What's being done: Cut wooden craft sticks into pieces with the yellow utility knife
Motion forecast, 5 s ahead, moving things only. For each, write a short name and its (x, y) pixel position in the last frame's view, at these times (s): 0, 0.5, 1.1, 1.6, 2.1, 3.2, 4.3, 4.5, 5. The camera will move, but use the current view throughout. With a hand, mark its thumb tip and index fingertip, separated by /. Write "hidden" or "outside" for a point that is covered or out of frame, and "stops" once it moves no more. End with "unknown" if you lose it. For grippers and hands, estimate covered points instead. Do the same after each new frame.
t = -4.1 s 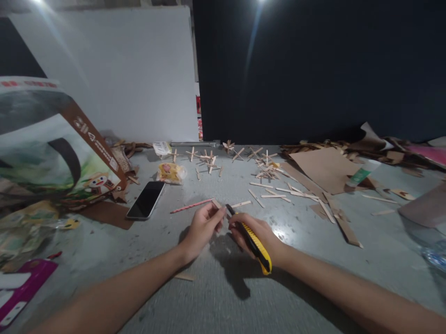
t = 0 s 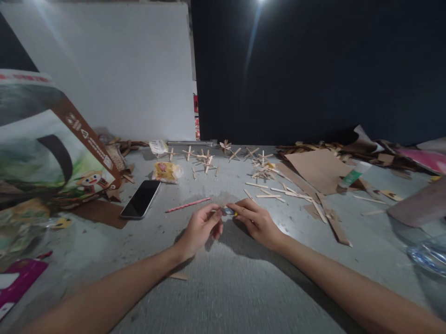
left hand: (225, 210)/(224, 216) (224, 207)/(219, 211) (226, 211)/(223, 215) (227, 213)/(225, 215) (226, 210)/(225, 221) (229, 213)/(225, 225) (229, 214)/(227, 224) stops

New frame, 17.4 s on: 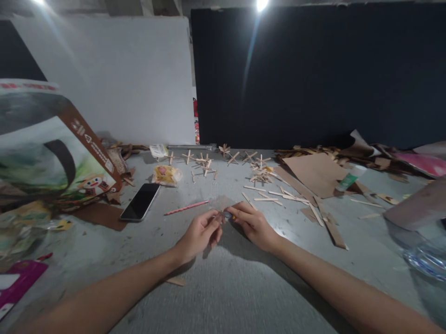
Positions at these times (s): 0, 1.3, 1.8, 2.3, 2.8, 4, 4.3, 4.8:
short wooden craft stick: (223, 210) (222, 212) (222, 211) (222, 211) (213, 203) (218, 207) (221, 209) (221, 210)
left hand: (222, 215)/(220, 227) (224, 217)/(221, 231) (224, 216)/(221, 229) (224, 217)/(221, 228) (215, 207)/(214, 218) (220, 212)/(219, 223) (223, 216)/(222, 227) (223, 215)/(222, 227)

